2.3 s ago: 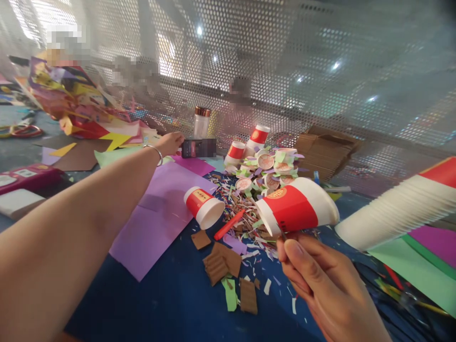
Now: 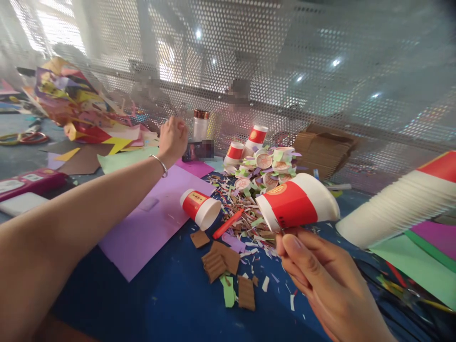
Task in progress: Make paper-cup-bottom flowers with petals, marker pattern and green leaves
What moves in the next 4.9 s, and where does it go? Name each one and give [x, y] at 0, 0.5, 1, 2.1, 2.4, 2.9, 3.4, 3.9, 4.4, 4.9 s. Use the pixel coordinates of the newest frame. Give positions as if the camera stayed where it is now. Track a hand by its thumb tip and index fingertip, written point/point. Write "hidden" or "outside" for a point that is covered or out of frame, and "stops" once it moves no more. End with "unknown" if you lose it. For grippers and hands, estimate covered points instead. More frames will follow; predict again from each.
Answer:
red and white paper cup: [296, 203] [304, 205] [302, 206] [286, 215] [285, 215] [285, 218] [285, 219] [286, 216] [285, 224] [286, 220]
left hand: [184, 128]/[185, 126] [263, 199]/[259, 195] [279, 210]/[265, 209] [271, 225]/[254, 225] [274, 234]/[254, 223] [279, 247]/[255, 230] [278, 247]/[256, 230] [277, 252]/[256, 229] [277, 253]/[256, 229] [284, 263]/[256, 221]
right hand: [285, 233]/[281, 260] [296, 240]/[288, 267] [294, 237]/[285, 264] [280, 247]/[282, 281] [278, 248]/[279, 281] [275, 250]/[281, 285] [275, 255]/[286, 293] [277, 255]/[283, 289] [275, 254]/[282, 289] [275, 249]/[274, 271]

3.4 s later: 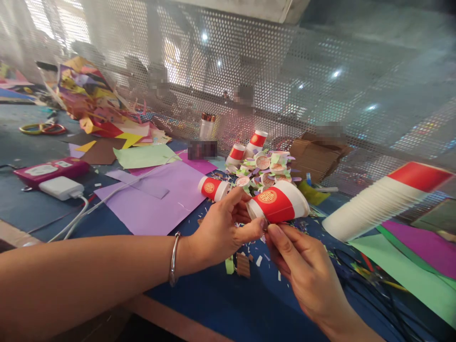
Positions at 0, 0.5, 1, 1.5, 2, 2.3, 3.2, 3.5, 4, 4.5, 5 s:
left hand: [271, 222]/[255, 212] [270, 225]/[255, 211] [270, 226]/[255, 212] [275, 234]/[255, 206] [276, 221]/[260, 204] [269, 211]/[251, 209] [270, 214]/[254, 203] [270, 214]/[256, 203] [273, 216]/[256, 205] [272, 221]/[255, 203] [272, 228]/[260, 206]
right hand: [269, 227]/[275, 257] [270, 226]/[273, 254] [268, 227]/[272, 255] [269, 222]/[267, 243] [278, 218]/[270, 238] [272, 216]/[265, 241] [273, 217]/[267, 244] [272, 218]/[269, 245] [273, 219]/[268, 247] [274, 218]/[271, 248] [273, 224]/[272, 253]

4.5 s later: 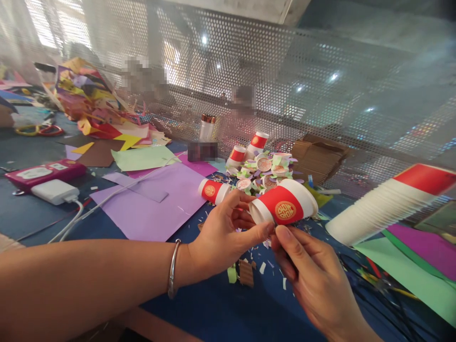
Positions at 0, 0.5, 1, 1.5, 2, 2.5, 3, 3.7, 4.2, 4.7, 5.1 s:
red and white paper cup: [283, 204] [285, 207] [288, 204] [288, 206] [283, 210] [284, 209] [285, 208] [289, 207] [282, 208] [286, 207] [292, 205]
left hand: [277, 227]/[258, 208] [277, 235]/[264, 211] [278, 223]/[259, 207] [278, 228]/[260, 205] [277, 228]/[259, 215] [278, 227]/[259, 213] [280, 233]/[262, 218] [276, 220]/[260, 207] [273, 223]/[255, 216] [272, 234]/[260, 216] [272, 226]/[260, 209]
right hand: [279, 225]/[276, 256] [279, 231]/[277, 262] [282, 230]/[280, 258] [280, 233]/[276, 258] [275, 232]/[272, 258] [277, 229]/[274, 257] [278, 230]/[279, 261] [281, 231]/[278, 259] [273, 231]/[277, 263] [274, 235]/[273, 260] [277, 237]/[284, 267]

